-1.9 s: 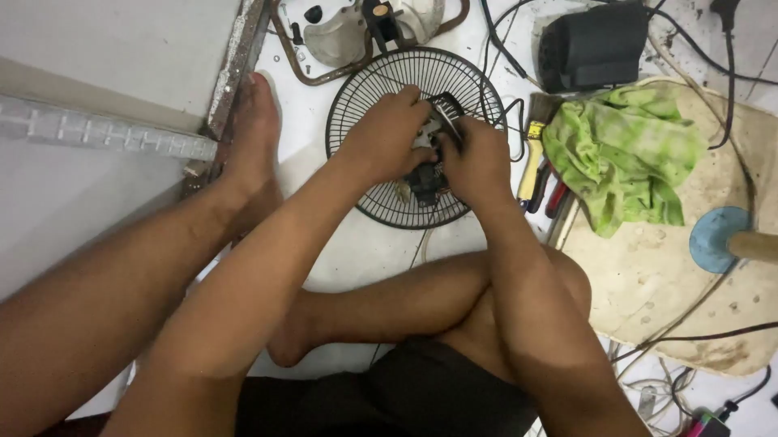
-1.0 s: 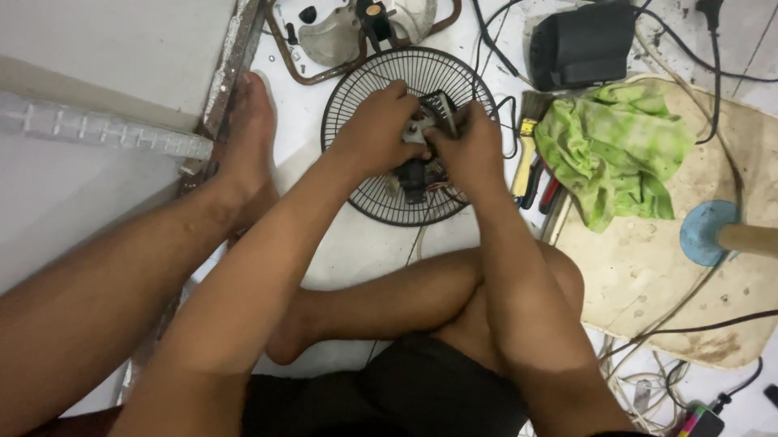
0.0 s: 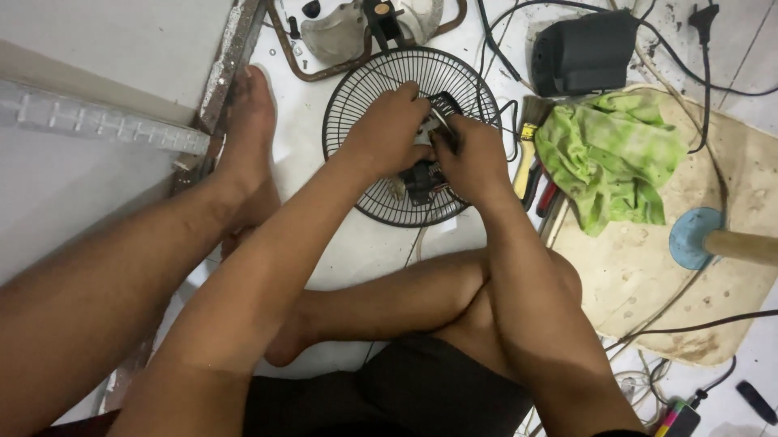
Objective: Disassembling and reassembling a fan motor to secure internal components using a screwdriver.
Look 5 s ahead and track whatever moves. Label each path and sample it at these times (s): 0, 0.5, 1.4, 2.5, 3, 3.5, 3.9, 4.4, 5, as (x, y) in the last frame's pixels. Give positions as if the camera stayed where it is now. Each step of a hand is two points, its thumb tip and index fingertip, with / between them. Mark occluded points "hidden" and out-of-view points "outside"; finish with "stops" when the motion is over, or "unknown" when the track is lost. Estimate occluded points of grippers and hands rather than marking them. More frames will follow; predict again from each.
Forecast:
black gearbox with beige crank: (418, 183) (418, 183) (410, 173) (465, 131) (431, 133) (407, 136) (399, 131) stops
black-handled screwdriver: (449, 131) (479, 119) (454, 162) (487, 127) (462, 130) (426, 126) (432, 124) (440, 121) (445, 122)
left hand: (431, 153)/(419, 123) (427, 150)/(422, 120) (399, 195)/(380, 170) (385, 147)/(382, 129) (389, 158)/(388, 136) (398, 161)/(381, 131) (393, 149)/(378, 127) (396, 167)/(378, 124) (381, 146)/(369, 127)
right hand: (441, 141)/(445, 143) (465, 117)/(463, 121) (436, 192)/(435, 164) (475, 147)/(471, 101) (429, 158)/(432, 103) (410, 154)/(401, 95) (409, 135)/(405, 105) (414, 136)/(409, 105) (419, 134)/(417, 106)

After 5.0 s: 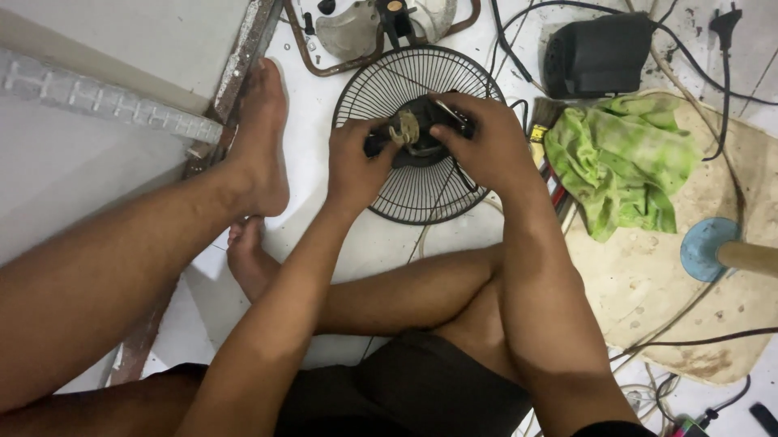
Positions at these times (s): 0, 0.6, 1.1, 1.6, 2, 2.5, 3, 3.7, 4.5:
black-handled screwdriver: (462, 123) (458, 123) (460, 123) (460, 122) (462, 122) (456, 123) (459, 122) (542, 98) (588, 111)
left hand: (396, 144)/(385, 125) (389, 140)/(389, 128) (393, 127)/(390, 118) (392, 130)/(392, 119) (398, 148)/(398, 119) (396, 148)/(399, 129) (398, 146)/(396, 130) (391, 156)/(394, 136) (392, 158)/(394, 132)
right hand: (435, 133)/(435, 106) (435, 134)/(433, 105) (434, 130)/(434, 101) (433, 137)/(435, 105) (430, 128)/(432, 97) (427, 125)/(425, 101) (431, 128)/(431, 105) (528, 101)/(528, 89) (578, 120)/(580, 119)

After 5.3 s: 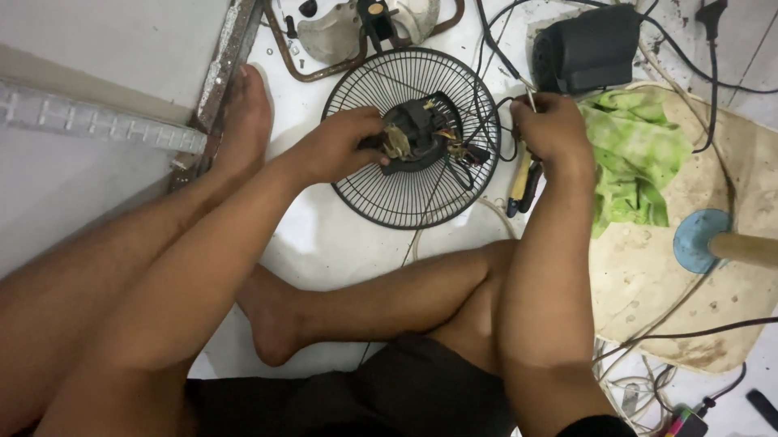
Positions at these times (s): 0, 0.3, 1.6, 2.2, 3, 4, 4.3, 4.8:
black wire fan grille with motor: (411, 137) (409, 137) (399, 164) (399, 160) (399, 161) (406, 162) stops
black gearbox with beige crank: (406, 132) (404, 132) (392, 168) (391, 164) (389, 163) (391, 156) (391, 156) hidden
black-handled screwdriver: (532, 106) (514, 107) (500, 142) (496, 128) (544, 128) (575, 129) (578, 126) (581, 98)
black power cord: (506, 119) (495, 120) (496, 119) (479, 128) (491, 138) (530, 134) (530, 134) (528, 114)
left hand: (386, 160)/(381, 148) (382, 158)/(376, 141) (373, 191)/(373, 183) (370, 180)/(371, 171) (367, 188)/(370, 169) (376, 155)/(369, 118) (475, 187)/(484, 152) (477, 168)/(493, 154)
right hand: (519, 108)/(522, 108) (503, 109)/(506, 104) (480, 157)/(486, 148) (478, 143)/(479, 136) (521, 121)/(522, 121) (575, 101)/(584, 78) (569, 104)/(578, 82) (562, 86)/(567, 71)

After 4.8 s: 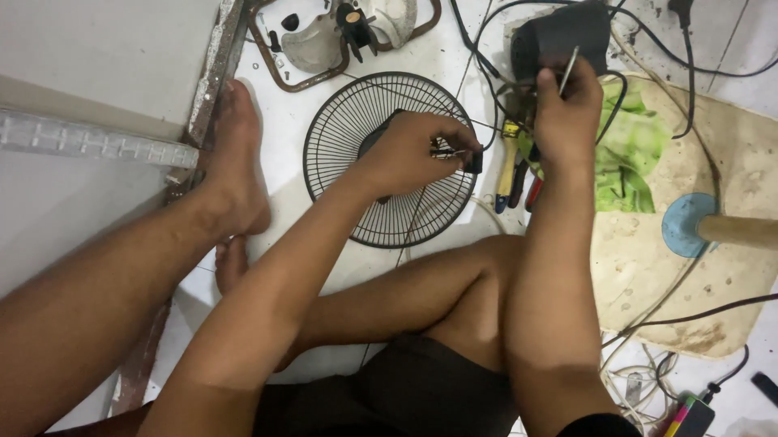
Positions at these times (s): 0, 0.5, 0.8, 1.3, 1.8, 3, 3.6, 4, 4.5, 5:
black wire fan grille with motor: (391, 159) (391, 159) (391, 159) (393, 166) (389, 164) (380, 186) (385, 189) stops
black gearbox with beige crank: hidden hidden hidden (384, 166) (384, 163) (387, 192) (393, 195) stops
black-handled screwdriver: (563, 87) (533, 99) (526, 135) (507, 144) (480, 154) (496, 201) (437, 214) (445, 207) (441, 214) (442, 216)
black power cord: (506, 107) (500, 116) (493, 153) (478, 168) (449, 174) (547, 199) (481, 216) stops
left hand: (460, 163)/(475, 148) (454, 144)/(461, 112) (443, 143)/(448, 112) (349, 187)/(367, 158) (367, 187)/(366, 171) (380, 212)/(379, 204) (383, 216)/(388, 212) (384, 215)/(385, 208) (387, 217)/(391, 209) (391, 217)/(391, 208)
right hand: (543, 77)/(547, 62) (520, 102)/(506, 91) (505, 143)/(494, 137) (482, 169)/(483, 136) (451, 180)/(460, 140) (476, 190)/(495, 170) (424, 218)/(435, 210) (425, 206)/(442, 202) (427, 216)/(433, 205) (422, 218)/(432, 210)

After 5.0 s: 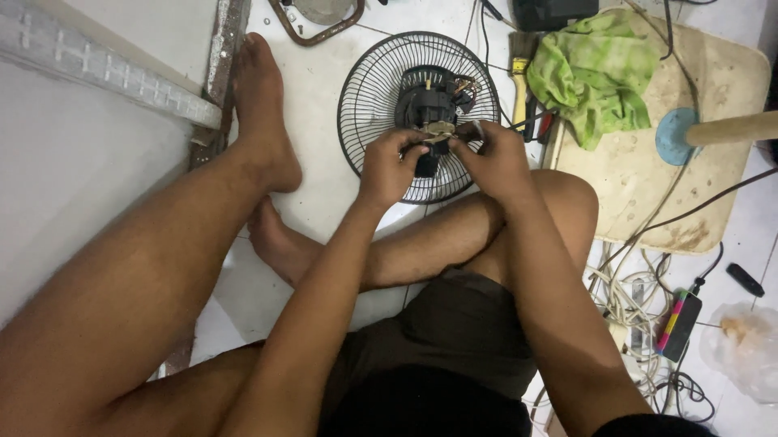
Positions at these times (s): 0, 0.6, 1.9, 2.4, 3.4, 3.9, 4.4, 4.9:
black wire fan grille with motor: (419, 117) (423, 118) (426, 117) (416, 112) (412, 106) (408, 111) (401, 107) (401, 108)
black gearbox with beige crank: (435, 120) (442, 118) (443, 120) (432, 110) (426, 109) (423, 112) (418, 110) (416, 112)
black-handled screwdriver: (472, 140) (479, 166) (446, 210) (474, 166) (462, 125) (465, 117) (454, 121) (446, 122)
black power cord: (523, 123) (523, 123) (495, 172) (512, 96) stops
left hand: (424, 146)/(423, 139) (430, 145)/(426, 137) (431, 149)/(427, 142) (422, 139)/(418, 131) (416, 139)/(415, 132) (414, 144)/(409, 124) (413, 142)/(406, 125) (414, 142)/(408, 135)
right hand: (454, 143)/(462, 136) (476, 173)/(477, 161) (424, 212)/(431, 199) (464, 172)/(474, 161) (447, 124)/(443, 127) (446, 117)/(443, 114) (441, 129)/(437, 124) (441, 129)/(434, 137)

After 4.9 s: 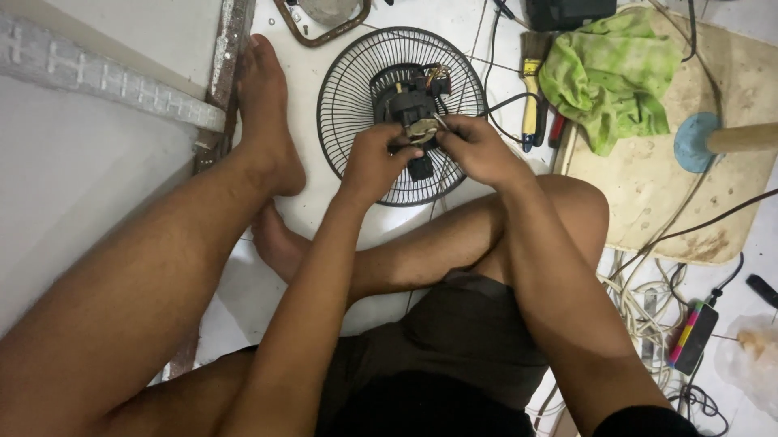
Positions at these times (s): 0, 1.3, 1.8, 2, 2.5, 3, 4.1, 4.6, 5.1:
black gearbox with beige crank: (418, 119) (413, 119) (415, 119) (414, 118) (412, 118) (416, 104) (412, 90) (419, 100) (415, 100)
black-handled screwdriver: (449, 130) (451, 133) (453, 131) (463, 124) (485, 112) (517, 125) (455, 129) (415, 168) (414, 183)
black power cord: (508, 101) (508, 101) (508, 101) (508, 101) (545, 113) (633, 110) (553, 128) (511, 139) (523, 147)
left hand: (416, 150)/(409, 143) (409, 146)/(405, 148) (412, 146)/(407, 143) (410, 147)/(399, 134) (430, 145)/(372, 78) (426, 116)/(399, 69) (422, 75)/(392, 71) (441, 112)/(403, 76) (423, 109)/(404, 66)
right hand: (443, 137)/(437, 145) (438, 136)/(438, 137) (440, 136)/(438, 127) (449, 124)/(448, 117) (473, 109)/(470, 108) (529, 85)/(532, 79) (442, 129)/(436, 127) (405, 171)/(407, 165) (402, 185)/(400, 172)

